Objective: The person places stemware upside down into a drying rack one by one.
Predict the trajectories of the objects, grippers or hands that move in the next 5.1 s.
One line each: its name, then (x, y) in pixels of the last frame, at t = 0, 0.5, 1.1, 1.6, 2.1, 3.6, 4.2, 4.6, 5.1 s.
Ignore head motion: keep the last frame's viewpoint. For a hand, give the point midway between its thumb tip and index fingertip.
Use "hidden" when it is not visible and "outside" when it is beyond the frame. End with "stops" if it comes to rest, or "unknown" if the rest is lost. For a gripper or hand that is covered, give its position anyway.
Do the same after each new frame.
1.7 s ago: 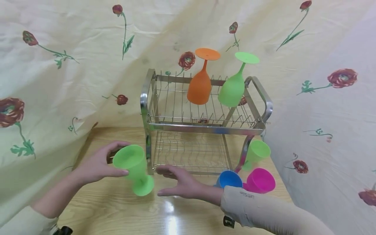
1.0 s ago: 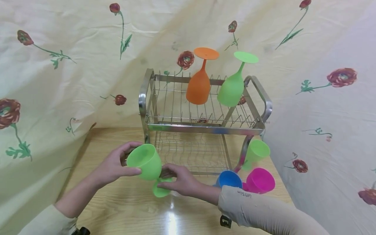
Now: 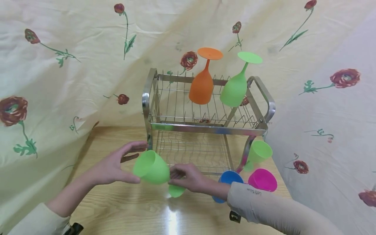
green plastic goblet: (156, 171) (164, 170) (162, 170) (161, 172) (156, 170) (170, 161) (169, 163) (175, 171) (181, 174)
left hand: (150, 161) (156, 169) (157, 170) (155, 174) (148, 174) (165, 174) (166, 178) (149, 160) (150, 105)
right hand: (174, 180) (183, 175) (182, 173) (181, 175) (178, 170) (178, 161) (176, 163) (184, 168) (189, 173)

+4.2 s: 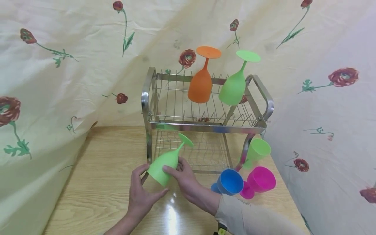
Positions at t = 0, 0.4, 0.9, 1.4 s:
green plastic goblet: (167, 163) (174, 170) (180, 173) (191, 131)
left hand: (165, 177) (147, 159) (148, 104) (152, 98)
right hand: (175, 163) (183, 168) (188, 172) (199, 133)

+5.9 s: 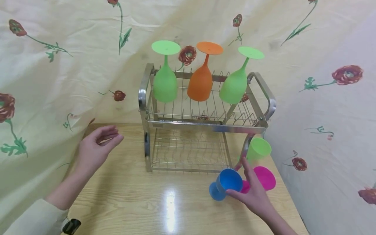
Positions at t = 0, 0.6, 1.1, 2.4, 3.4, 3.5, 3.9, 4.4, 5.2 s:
blue plastic goblet: (227, 183) (227, 183) (225, 183) (183, 170) (171, 171) (169, 172) (165, 174) stops
left hand: (125, 131) (130, 149) (136, 159) (177, 177) (163, 176) (162, 177) (157, 176) (156, 177) (146, 166)
right hand: (241, 173) (236, 177) (233, 176) (197, 161) (194, 163) (193, 165) (185, 172) (182, 174) (184, 176)

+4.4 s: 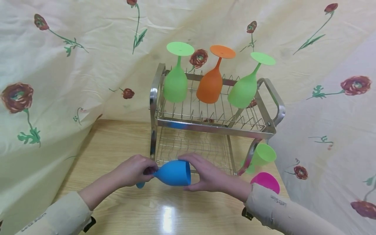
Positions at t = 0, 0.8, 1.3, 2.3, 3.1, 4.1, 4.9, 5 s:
blue plastic goblet: (170, 173) (171, 172) (164, 169) (155, 169) (154, 169) (146, 169) (178, 161) (179, 158)
left hand: (162, 175) (153, 164) (149, 186) (153, 166) (156, 165) (151, 167) (184, 162) (186, 159)
right hand: (187, 174) (188, 176) (181, 174) (172, 174) (171, 174) (241, 147) (292, 101) (290, 101)

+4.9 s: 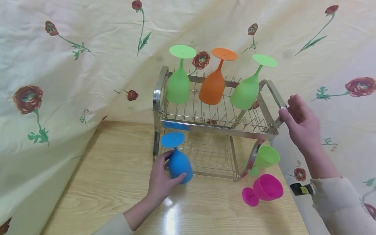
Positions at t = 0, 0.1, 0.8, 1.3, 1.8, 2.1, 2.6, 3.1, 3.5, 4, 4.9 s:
blue plastic goblet: (179, 162) (181, 159) (180, 147) (178, 149) stops
left hand: (185, 163) (187, 160) (187, 150) (185, 152) (183, 154) (183, 154) (182, 160) (166, 162) (150, 150) (141, 146) (139, 149)
right hand: (294, 102) (293, 103) (288, 104) (288, 105) (288, 105) (288, 105) (288, 105) (290, 107) (299, 123) (286, 164) (280, 185)

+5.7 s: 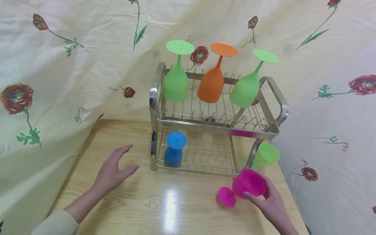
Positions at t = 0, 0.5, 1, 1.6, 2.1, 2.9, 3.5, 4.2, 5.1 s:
pink plastic goblet: (245, 186) (207, 177) (185, 170) (181, 168) (176, 168) (169, 171) (167, 173) (164, 175) (152, 167)
left hand: (141, 157) (152, 171) (172, 177) (176, 178) (171, 176) (162, 173) (162, 174) (161, 172) (142, 173)
right hand: (256, 181) (217, 172) (195, 165) (191, 164) (192, 163) (188, 171) (185, 174) (183, 177) (170, 171)

